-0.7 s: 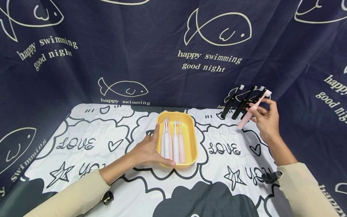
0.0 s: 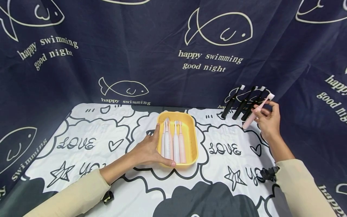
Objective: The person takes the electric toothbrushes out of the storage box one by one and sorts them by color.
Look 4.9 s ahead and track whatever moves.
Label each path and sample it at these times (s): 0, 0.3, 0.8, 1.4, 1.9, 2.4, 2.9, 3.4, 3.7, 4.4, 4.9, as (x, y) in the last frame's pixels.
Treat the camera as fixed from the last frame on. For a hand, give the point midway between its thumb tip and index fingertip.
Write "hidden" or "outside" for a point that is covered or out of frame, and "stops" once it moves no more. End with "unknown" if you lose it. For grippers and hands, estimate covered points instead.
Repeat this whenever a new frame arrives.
right hand: (264, 106) (265, 106) (265, 108) (262, 113) (262, 116) (261, 121) (257, 123) (250, 126) (241, 128) (224, 126) (213, 125)

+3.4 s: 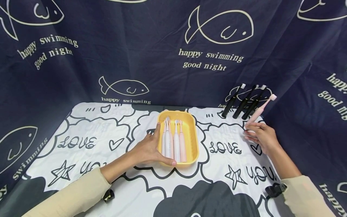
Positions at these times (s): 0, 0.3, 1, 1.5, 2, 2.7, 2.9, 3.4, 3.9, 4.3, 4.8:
right hand: (250, 125) (242, 127) (224, 125) (214, 124) (204, 124) (193, 123) (187, 124) (180, 126) (181, 131) (180, 135) (179, 134)

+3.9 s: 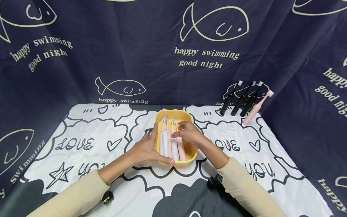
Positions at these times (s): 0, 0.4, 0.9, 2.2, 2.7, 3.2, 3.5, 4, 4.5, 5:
pink electric toothbrush: (180, 142) (178, 139) (178, 139) (182, 135) (186, 132) (193, 126) (198, 122) (204, 119) (210, 117) (217, 114)
right hand: (178, 130) (178, 134) (177, 133) (183, 127) (189, 125) (198, 119) (203, 116) (210, 113) (215, 112) (222, 109)

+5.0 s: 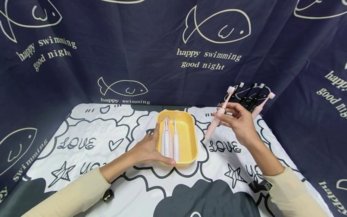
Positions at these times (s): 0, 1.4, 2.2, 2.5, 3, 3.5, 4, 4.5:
pink electric toothbrush: (219, 115) (237, 111) (242, 110) (244, 110) (244, 111) (248, 111) stops
right hand: (223, 111) (242, 107) (246, 107) (247, 107) (248, 108) (253, 107) (253, 109) (254, 115)

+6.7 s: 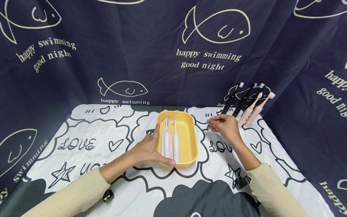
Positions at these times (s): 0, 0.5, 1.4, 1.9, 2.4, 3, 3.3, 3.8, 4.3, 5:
right hand: (212, 120) (205, 120) (196, 120) (191, 122) (186, 123) (175, 129) (175, 131) (173, 135) (174, 136) (176, 138)

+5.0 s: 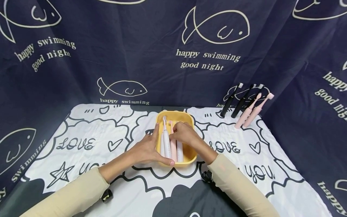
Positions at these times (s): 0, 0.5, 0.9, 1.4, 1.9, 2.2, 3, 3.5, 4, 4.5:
pink electric toothbrush: (173, 142) (174, 139) (175, 137) (178, 133) (183, 127) (189, 126) (206, 115) (216, 113) (223, 111) (228, 110)
right hand: (176, 138) (175, 131) (176, 128) (179, 123) (187, 116) (193, 114) (210, 105) (220, 106) (227, 105) (233, 105)

